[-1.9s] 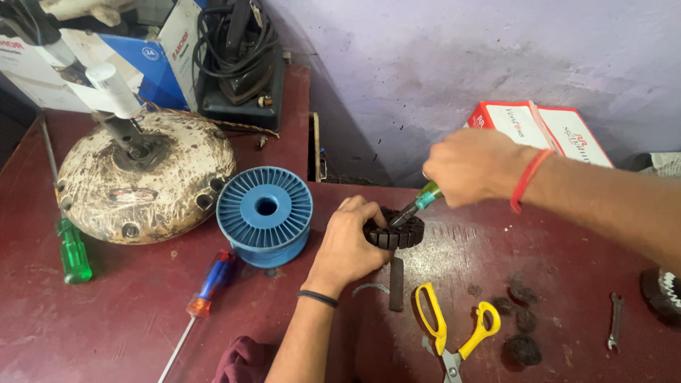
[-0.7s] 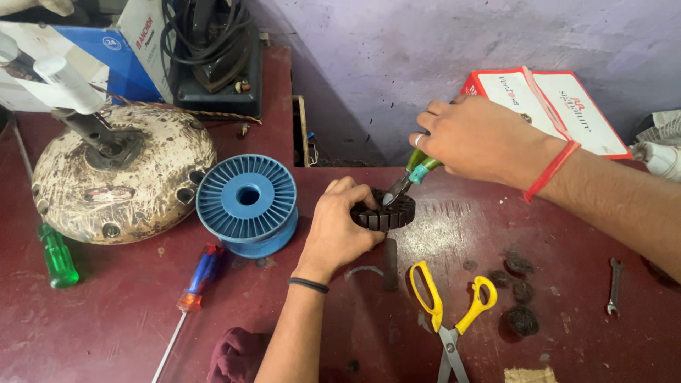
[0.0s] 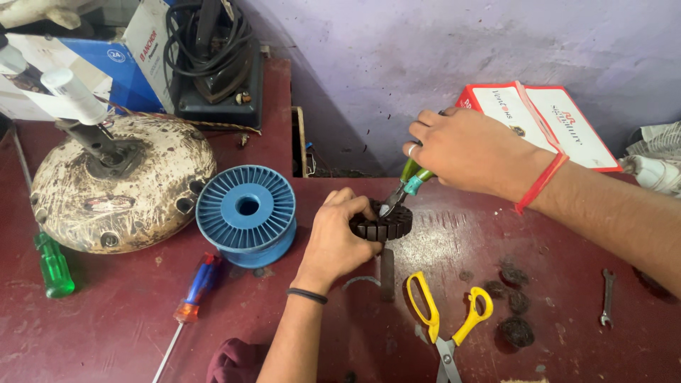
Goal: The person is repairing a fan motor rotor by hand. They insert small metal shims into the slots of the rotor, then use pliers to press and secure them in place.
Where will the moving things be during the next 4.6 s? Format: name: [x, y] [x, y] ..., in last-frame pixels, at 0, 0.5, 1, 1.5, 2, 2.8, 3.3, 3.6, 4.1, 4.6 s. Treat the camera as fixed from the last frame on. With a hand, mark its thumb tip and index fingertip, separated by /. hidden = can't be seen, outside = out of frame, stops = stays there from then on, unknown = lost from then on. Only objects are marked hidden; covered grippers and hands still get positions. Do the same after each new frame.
green-handled pliers: [411, 181] [409, 182] [419, 190] [464, 192] [430, 205] [416, 187] [411, 188] [423, 194] [439, 184] [417, 185]
right hand: [433, 167]/[419, 152] [424, 162]/[423, 153] [436, 178]/[428, 161] [474, 225]/[480, 224] [468, 211]/[439, 183] [435, 175]/[418, 161] [423, 171]/[415, 159] [448, 196]/[453, 181] [480, 196]/[465, 190] [443, 176]/[419, 165]

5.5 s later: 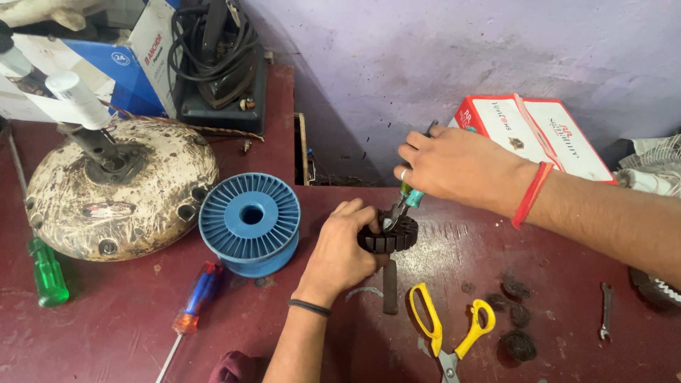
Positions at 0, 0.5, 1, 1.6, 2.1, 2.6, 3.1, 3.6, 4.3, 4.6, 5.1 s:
green-handled pliers: [411, 194] [413, 192] [411, 192] [403, 206] [419, 186] [412, 193] [417, 198] [446, 237] [434, 204] [428, 204] [441, 233]
dark slotted fan motor rotor: [387, 234] [388, 234] [386, 231] [386, 228] [389, 232] [390, 233] [391, 232] [401, 240] [395, 236] stops
left hand: [384, 258]/[369, 233] [384, 258]/[369, 233] [381, 256]/[368, 232] [382, 255]/[369, 229] [384, 252]/[370, 231] [385, 254]/[374, 233] [386, 254]/[373, 234] [390, 254]/[383, 235] [384, 253]/[376, 235] stops
right hand: [428, 177]/[410, 171] [428, 175]/[413, 167] [427, 178]/[415, 169] [423, 198]/[417, 181] [436, 172]/[421, 166] [427, 177]/[405, 174] [426, 179]/[433, 172] [469, 260]/[478, 259] [467, 205]/[439, 189] [452, 199]/[440, 191] [467, 245]/[482, 244]

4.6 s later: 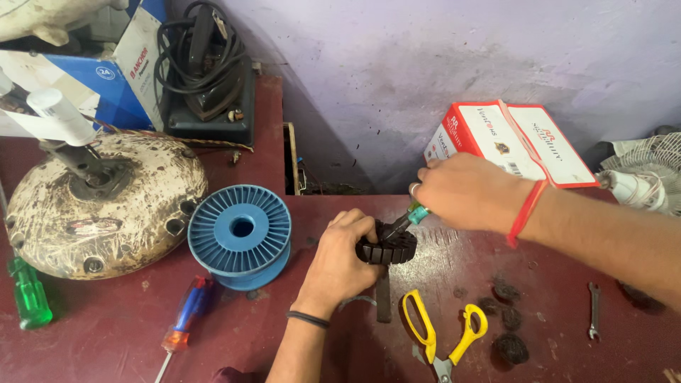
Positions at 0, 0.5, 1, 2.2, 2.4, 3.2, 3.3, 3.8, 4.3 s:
green-handled pliers: [417, 212] [430, 240] [487, 244] [456, 264] stops
small thin metal shim: hidden hidden hidden [372, 273] [376, 285] [427, 274] [446, 276] hidden hidden
left hand: [375, 264]/[366, 245] [376, 261]/[365, 244] [372, 266]/[381, 234] [368, 247]/[370, 239] [374, 247]/[372, 238] [375, 242]/[372, 238] [368, 244]/[373, 236] [361, 239]/[370, 233] [360, 237]/[368, 230]
right hand: [440, 207]/[428, 199] [455, 251]/[470, 250] [500, 263]/[501, 251] [386, 268]/[386, 272] [389, 279]/[387, 285] [436, 289]/[440, 285] [438, 288]/[445, 282] [433, 285]/[434, 271] [440, 283]/[440, 275]

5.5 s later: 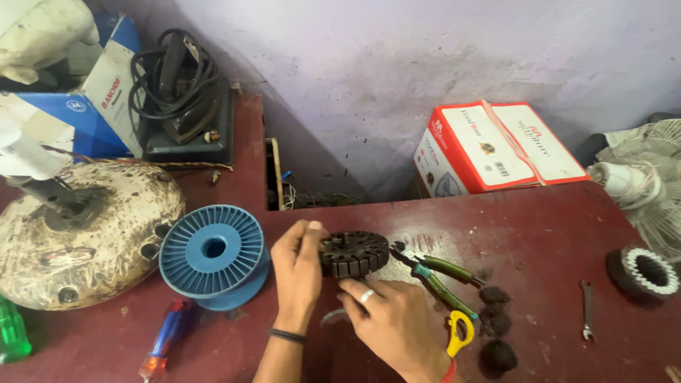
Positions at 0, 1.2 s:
left hand: [315, 223]/[323, 241] [330, 249]/[332, 242]
right hand: [346, 297]/[346, 286] [379, 238]/[377, 240]

